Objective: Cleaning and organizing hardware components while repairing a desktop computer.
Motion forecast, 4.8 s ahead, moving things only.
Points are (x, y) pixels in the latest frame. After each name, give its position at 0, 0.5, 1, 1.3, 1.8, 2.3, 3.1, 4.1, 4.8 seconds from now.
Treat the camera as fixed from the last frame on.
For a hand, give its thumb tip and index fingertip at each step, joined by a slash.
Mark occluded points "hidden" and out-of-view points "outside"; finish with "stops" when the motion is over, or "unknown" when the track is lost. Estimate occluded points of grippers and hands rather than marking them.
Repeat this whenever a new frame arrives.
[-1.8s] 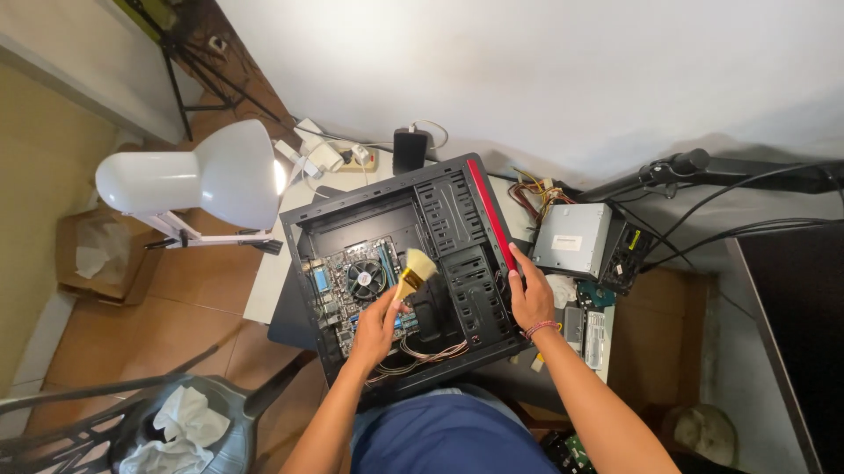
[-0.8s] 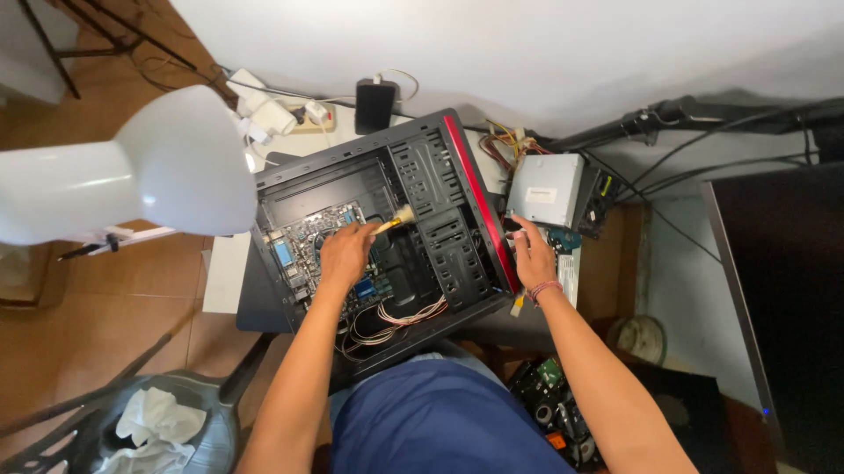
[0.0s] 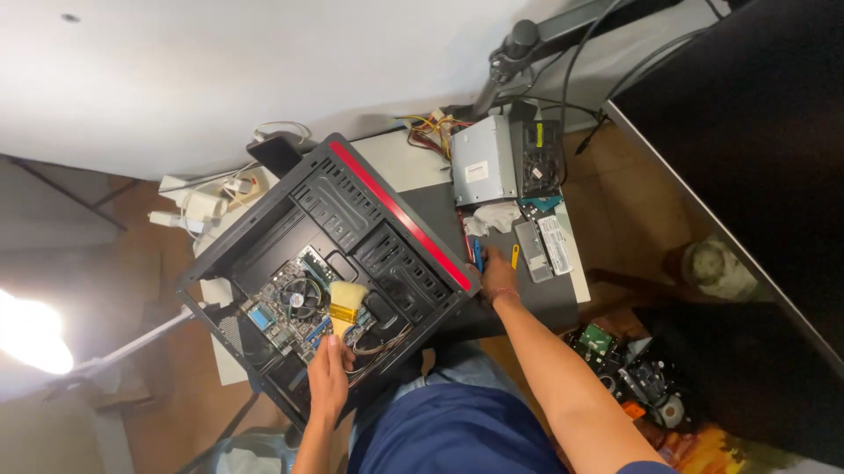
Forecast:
wide paintbrush with pale bristles and wooden handle: (343, 313) (382, 310) (381, 309) (388, 301) (404, 303) (381, 305) (327, 324) (338, 276) (379, 291)
small yellow-handled brush: (514, 259) (514, 259) (514, 259) (514, 259) (506, 261) (504, 245) (373, 306) (259, 267) (265, 252)
left hand: (333, 337)/(345, 350) (412, 357)/(391, 343) (416, 350)/(394, 341) (423, 339)/(396, 337) (423, 343)/(404, 335) (393, 333)/(385, 337) (326, 360)/(343, 359) (248, 285)/(243, 282) (268, 261)/(254, 257)
right hand: (469, 267)/(485, 254) (481, 267)/(492, 252) (485, 266)/(497, 254) (486, 268)/(499, 258) (508, 273)/(518, 258) (509, 257)/(512, 252) (355, 333)/(357, 303) (326, 288)/(331, 289) (371, 306)/(373, 309)

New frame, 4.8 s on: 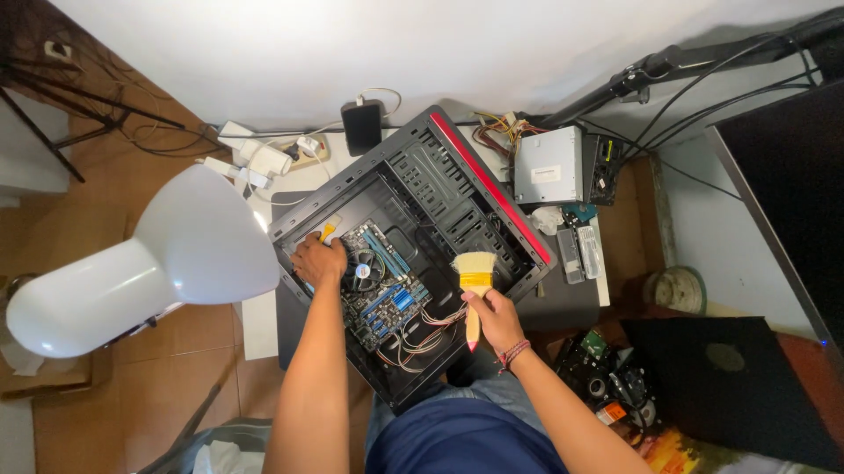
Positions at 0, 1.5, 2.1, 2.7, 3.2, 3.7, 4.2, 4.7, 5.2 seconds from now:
wide paintbrush with pale bristles and wooden handle: (475, 282) (485, 228) (497, 288) (440, 276) (435, 263) (442, 261) (457, 278) (453, 268) (469, 297)
small yellow-handled brush: (328, 230) (322, 252) stops
left hand: (335, 240)/(316, 234) (477, 251)/(478, 226) (484, 298)/(485, 287) (437, 292)/(432, 271) (428, 269)/(420, 253) (442, 268)/(442, 252) (458, 281)/(456, 263) (467, 272)/(468, 251) (468, 293)/(474, 279)
right hand: (468, 295)/(463, 299) (540, 233)/(538, 211) (537, 234)/(534, 212) (519, 243)/(520, 218) (518, 243)/(518, 221) (523, 243)/(524, 219) (524, 248)/(529, 220) stops

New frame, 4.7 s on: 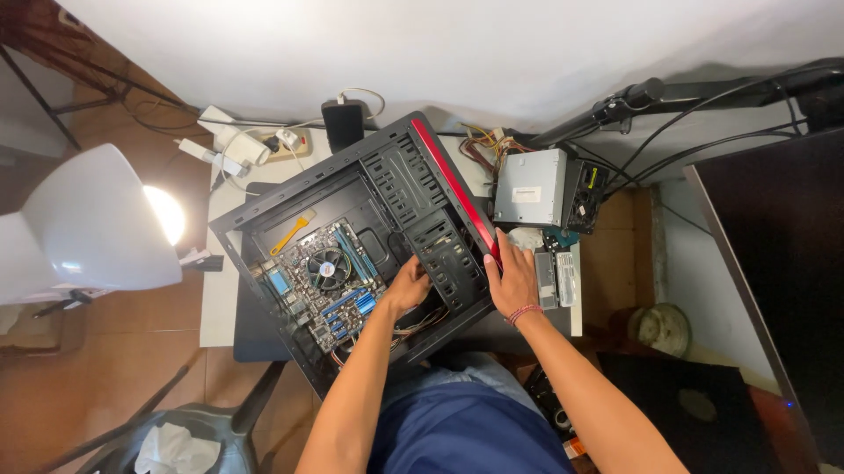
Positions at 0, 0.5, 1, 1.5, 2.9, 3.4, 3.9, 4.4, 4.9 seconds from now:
wide paintbrush with pale bristles and wooden handle: (421, 270) (433, 302) (408, 271) (396, 255) (395, 280) (401, 273) (406, 279) (407, 277) (417, 288)
left hand: (433, 277)/(439, 256) (433, 298)/(442, 285) (406, 280)/(403, 261) (401, 268)/(390, 251) (384, 287)/(379, 276) (401, 281)/(398, 269) (399, 277)/(397, 266) (403, 286)/(400, 274) (410, 285)/(409, 272)

